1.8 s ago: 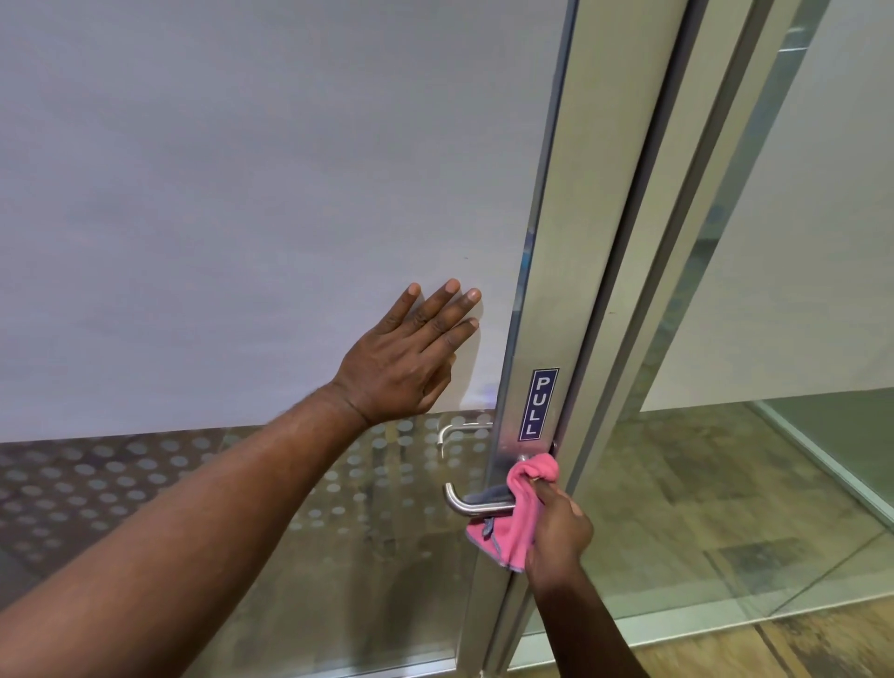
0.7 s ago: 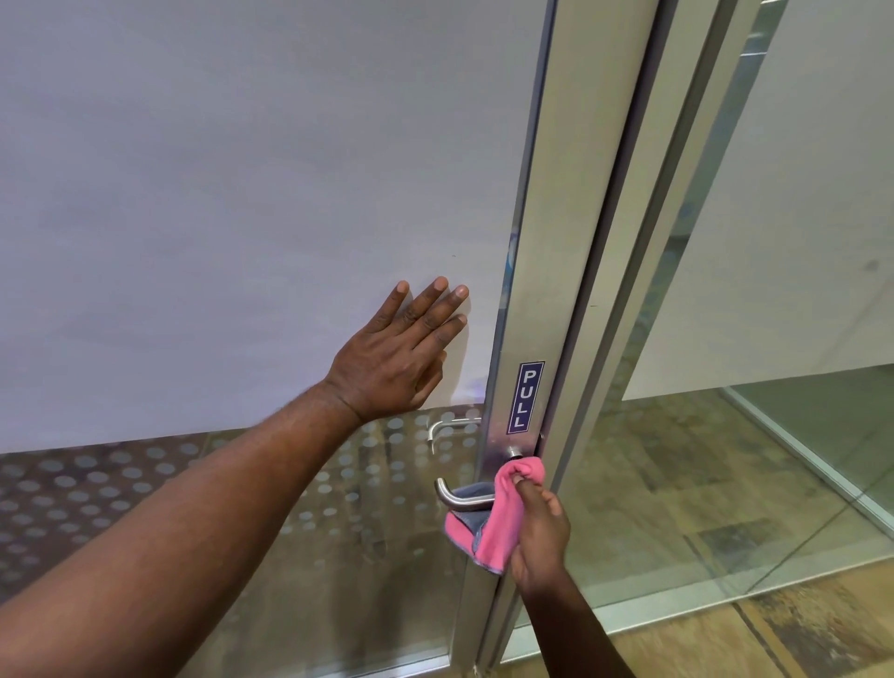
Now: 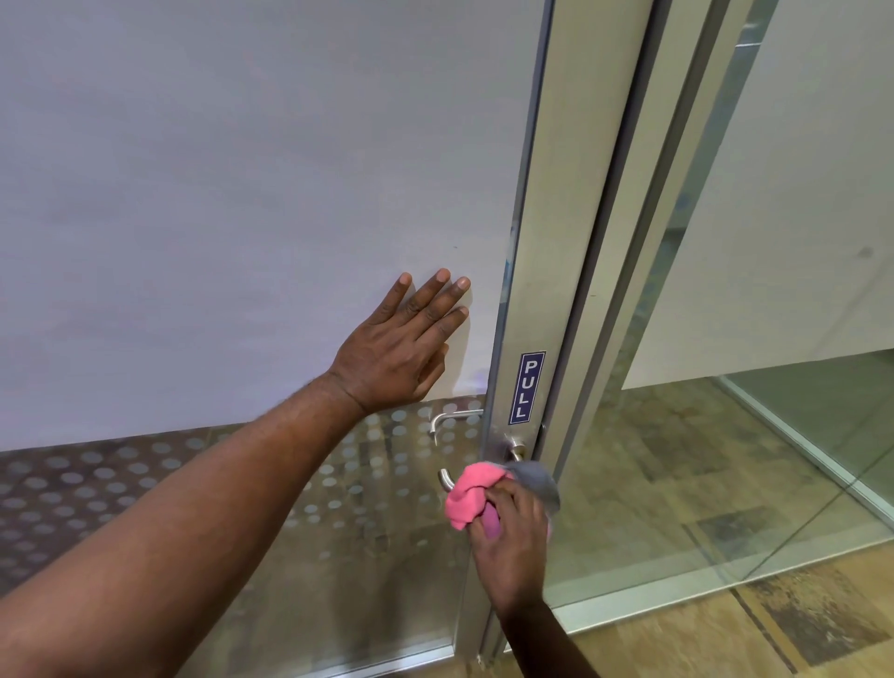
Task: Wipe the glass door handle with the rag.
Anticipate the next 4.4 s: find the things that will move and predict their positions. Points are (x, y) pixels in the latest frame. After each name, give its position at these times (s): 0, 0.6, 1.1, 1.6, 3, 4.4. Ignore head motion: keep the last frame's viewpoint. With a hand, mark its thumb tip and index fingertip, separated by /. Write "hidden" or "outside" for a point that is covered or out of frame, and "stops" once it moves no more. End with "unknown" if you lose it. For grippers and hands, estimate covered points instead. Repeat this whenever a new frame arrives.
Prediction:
pink and grey rag: (489, 493) (458, 489) (494, 493) (528, 494) (487, 470) (504, 455)
right hand: (470, 517)/(483, 489) (444, 498)/(446, 470) (510, 467)/(513, 453) (525, 461)/(498, 479) (509, 466)/(506, 445) (521, 447)/(529, 429)

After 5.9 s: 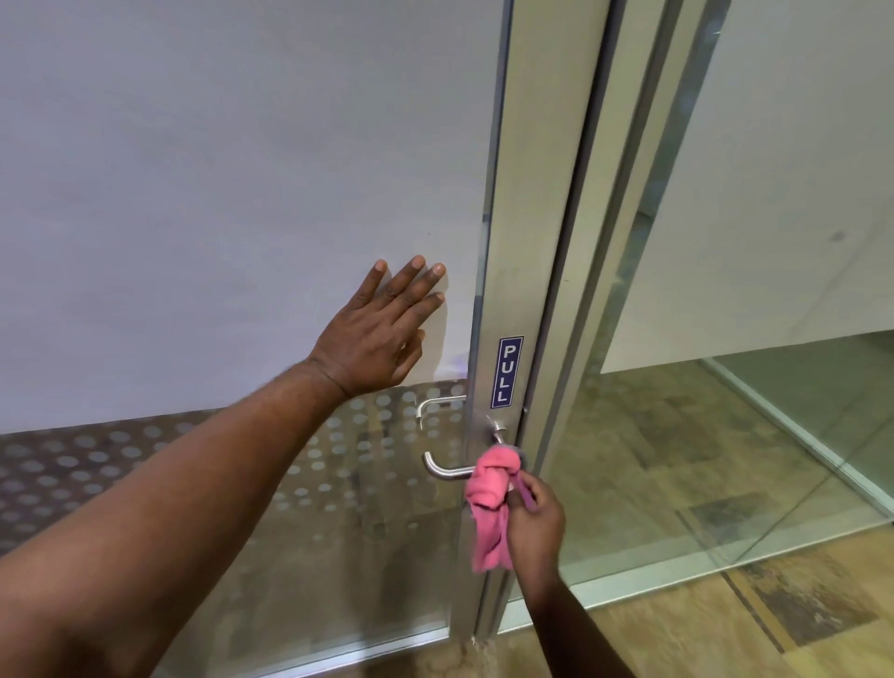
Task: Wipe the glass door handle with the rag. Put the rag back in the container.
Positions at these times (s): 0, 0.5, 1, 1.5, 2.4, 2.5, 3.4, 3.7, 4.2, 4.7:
pink and grey rag: (493, 503) (501, 486) (611, 535) outside hidden hidden hidden hidden hidden hidden
left hand: (416, 325)/(434, 280) (484, 429)/(479, 379) (616, 538)/(593, 431) outside/(834, 583) unknown
right hand: (509, 495)/(505, 476) (519, 462)/(529, 450) (630, 490)/(642, 463) outside/(879, 627) unknown

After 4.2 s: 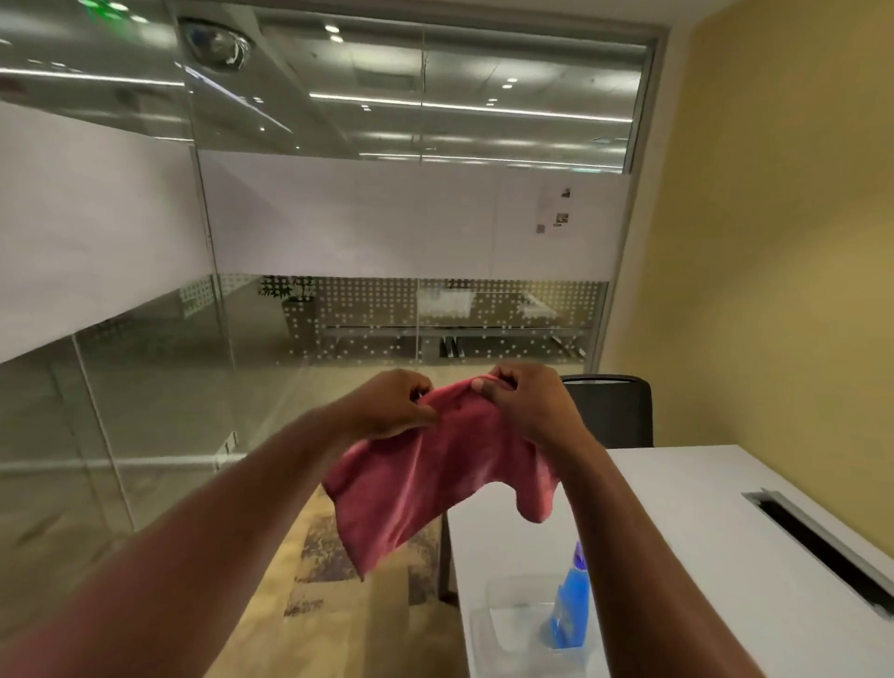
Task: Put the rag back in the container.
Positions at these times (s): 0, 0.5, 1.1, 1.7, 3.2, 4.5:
pink and grey rag: (436, 461) (450, 458) (505, 449) (529, 440) (533, 448) (532, 546)
left hand: (431, 418)/(427, 418) (386, 407)/(381, 409) (412, 402)/(389, 415) (509, 379)/(519, 387) (493, 408)/(480, 396) (514, 511)/(512, 508)
right hand: (475, 382)/(488, 395) (552, 435)/(538, 432) (608, 392)/(617, 419) (515, 384)/(516, 379) (583, 413)/(586, 416) (555, 555)/(549, 540)

